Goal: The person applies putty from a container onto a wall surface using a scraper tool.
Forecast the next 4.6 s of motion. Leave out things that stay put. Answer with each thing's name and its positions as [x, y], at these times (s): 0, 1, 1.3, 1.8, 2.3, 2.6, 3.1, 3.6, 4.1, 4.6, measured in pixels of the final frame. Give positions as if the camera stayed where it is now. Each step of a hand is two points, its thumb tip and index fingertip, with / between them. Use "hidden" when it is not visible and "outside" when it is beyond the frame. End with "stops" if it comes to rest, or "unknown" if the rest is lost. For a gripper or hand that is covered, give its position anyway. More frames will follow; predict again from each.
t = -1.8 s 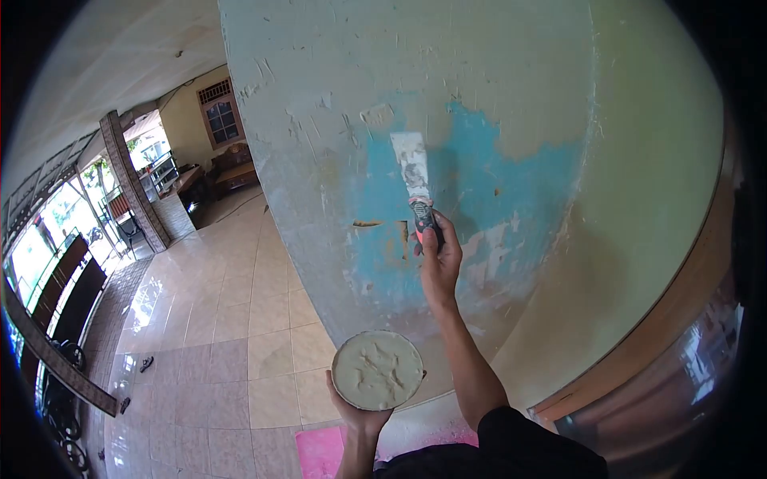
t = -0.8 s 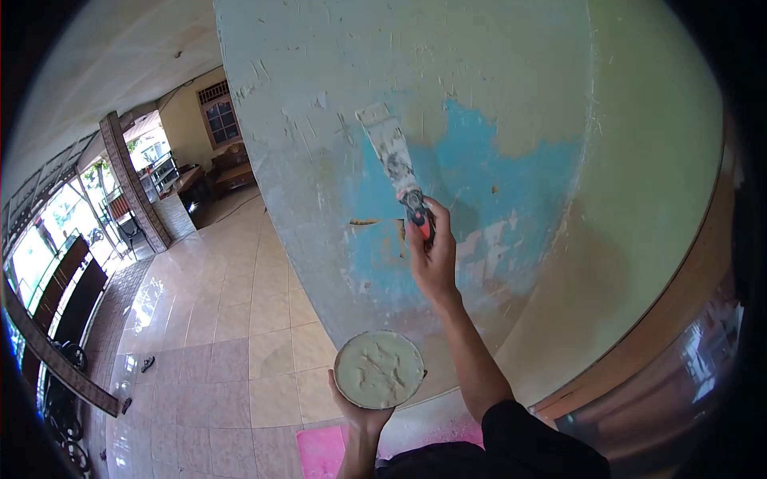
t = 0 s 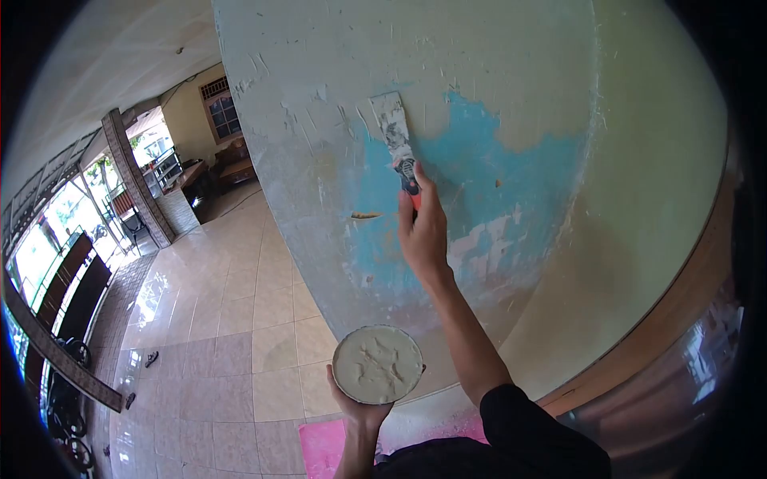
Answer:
scraper with black and red handle: [400, 148] [391, 145] [395, 204] [395, 209] [388, 214] [375, 179] [400, 180] [388, 172] [407, 160] [420, 143]
right hand: [403, 203]/[420, 172] [396, 199]/[416, 167] [395, 242]/[414, 212] [392, 246]/[411, 216] [385, 250]/[404, 221] [379, 222]/[395, 191] [400, 221]/[417, 193] [390, 215]/[407, 185] [406, 205]/[424, 176] [419, 197]/[437, 169]

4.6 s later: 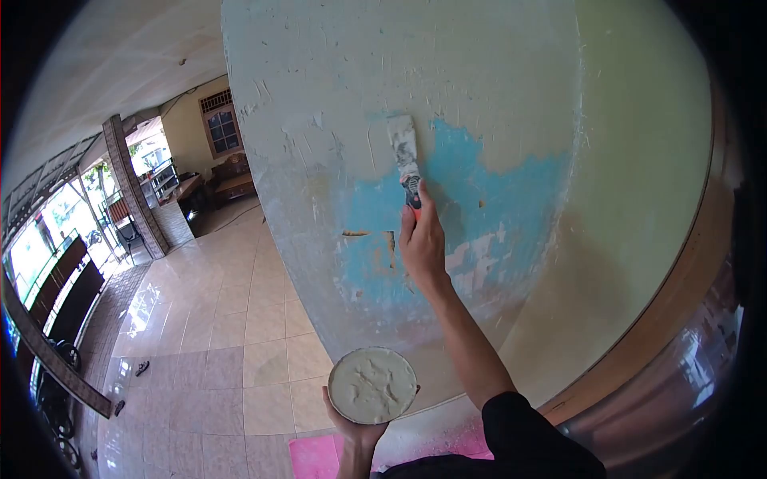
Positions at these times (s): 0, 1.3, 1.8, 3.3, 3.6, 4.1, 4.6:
round container of putty: [373, 386] [367, 385] [408, 373] [437, 362] [436, 358] [451, 350] [473, 338]
scraper with black and red handle: [407, 165] [462, 308] [469, 337] [481, 360] [486, 356] [499, 352] [517, 333]
left hand: [323, 388]/[359, 364] [316, 383]/[357, 359] [355, 371]/[395, 349] [388, 358]/[427, 341] [387, 354]/[425, 337] [403, 342]/[440, 327] [428, 332]/[463, 317]
right hand: [405, 216]/[423, 190] [455, 338]/[463, 318] [491, 356]/[487, 340] [511, 365]/[508, 360] [512, 358]/[502, 364] [526, 350]/[513, 366] [531, 351]/[534, 336]

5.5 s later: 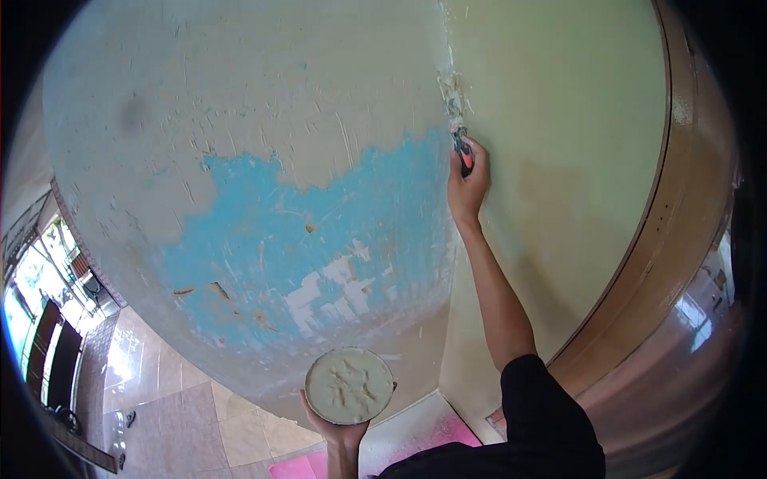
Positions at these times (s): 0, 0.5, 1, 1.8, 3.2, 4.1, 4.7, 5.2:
round container of putty: [349, 386] [351, 383] [355, 381] [357, 382] hidden hidden [367, 387] [364, 387]
scraper with black and red handle: [457, 125] [456, 112] [455, 146] [457, 135] [449, 115] [454, 163] [451, 169] [436, 162]
right hand: [455, 153]/[465, 140] [453, 136]/[463, 125] [451, 170]/[461, 158] [466, 154]/[453, 150] [451, 141]/[462, 118] [452, 188]/[463, 163] [452, 195]/[460, 169] [439, 189]/[446, 162]

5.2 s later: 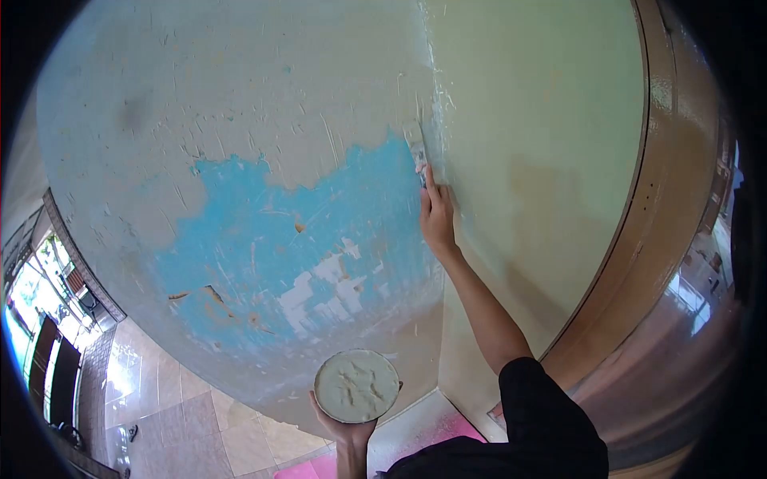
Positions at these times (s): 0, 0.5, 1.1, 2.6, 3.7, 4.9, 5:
round container of putty: [357, 386] [354, 386] [355, 387] [356, 388] [338, 387] [394, 337] [395, 340]
scraper with black and red handle: [419, 162] [425, 131] [430, 145] [424, 146] [434, 219] [483, 280] [467, 225]
right hand: [423, 188]/[429, 161] [430, 163]/[435, 137] [433, 175]/[439, 149] [431, 180]/[436, 153] [440, 240]/[434, 224] [494, 300]/[488, 276] [475, 253]/[475, 225]

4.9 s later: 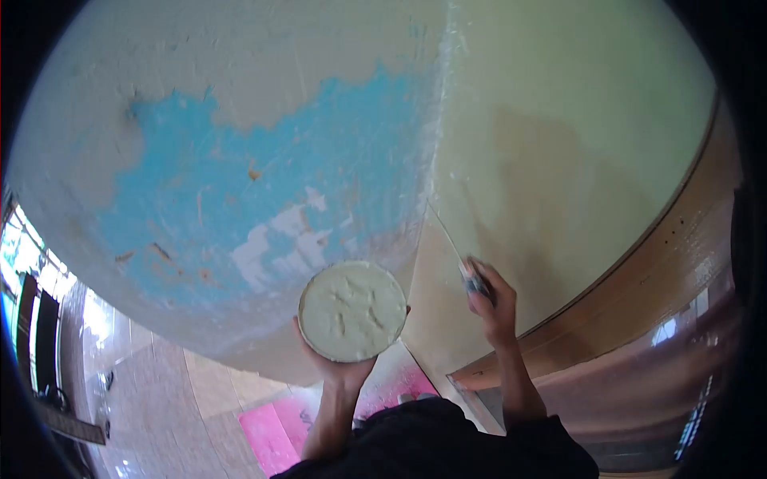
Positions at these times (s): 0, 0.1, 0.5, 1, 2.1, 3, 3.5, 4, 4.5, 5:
round container of putty: [352, 311] [353, 315] hidden hidden [338, 322] [332, 323] [333, 325] [325, 329] stops
scraper with black and red handle: [463, 261] [456, 195] [434, 57] [438, 70] [423, 50] [405, 111] [429, 52] [440, 144] [393, 93] [389, 55]
right hand: [471, 288]/[470, 257] [459, 231]/[465, 197] [425, 90]/[444, 61] [427, 108]/[444, 78] [415, 97]/[430, 65] [403, 142]/[411, 113] [423, 93]/[435, 63] [430, 173]/[444, 149] [390, 133]/[400, 101] [386, 107]/[398, 75]

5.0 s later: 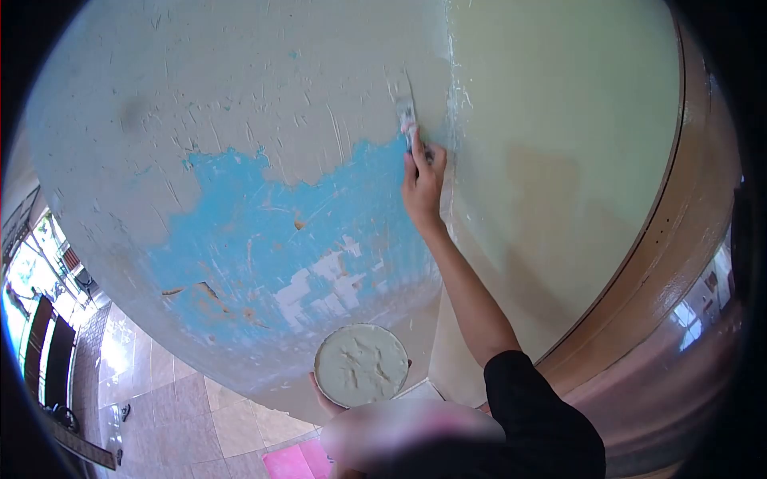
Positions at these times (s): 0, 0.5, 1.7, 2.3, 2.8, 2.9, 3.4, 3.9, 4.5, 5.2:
round container of putty: [361, 365] [362, 368] hidden [351, 374] [352, 375] [352, 375] [342, 382] [331, 394] [319, 407] [309, 414]
scraper with black and red handle: [407, 119] [390, 111] [364, 123] [359, 132] [355, 144] [349, 132] [332, 149] [337, 211] [352, 276] [383, 386]
right hand: [408, 164]/[416, 136] [392, 159]/[399, 127] [368, 174]/[373, 140] [365, 183]/[368, 153] [361, 193]/[364, 160] [359, 181]/[361, 149] [342, 195]/[340, 165] [342, 246]/[340, 221] [354, 303]/[354, 282] [398, 413]/[390, 396]

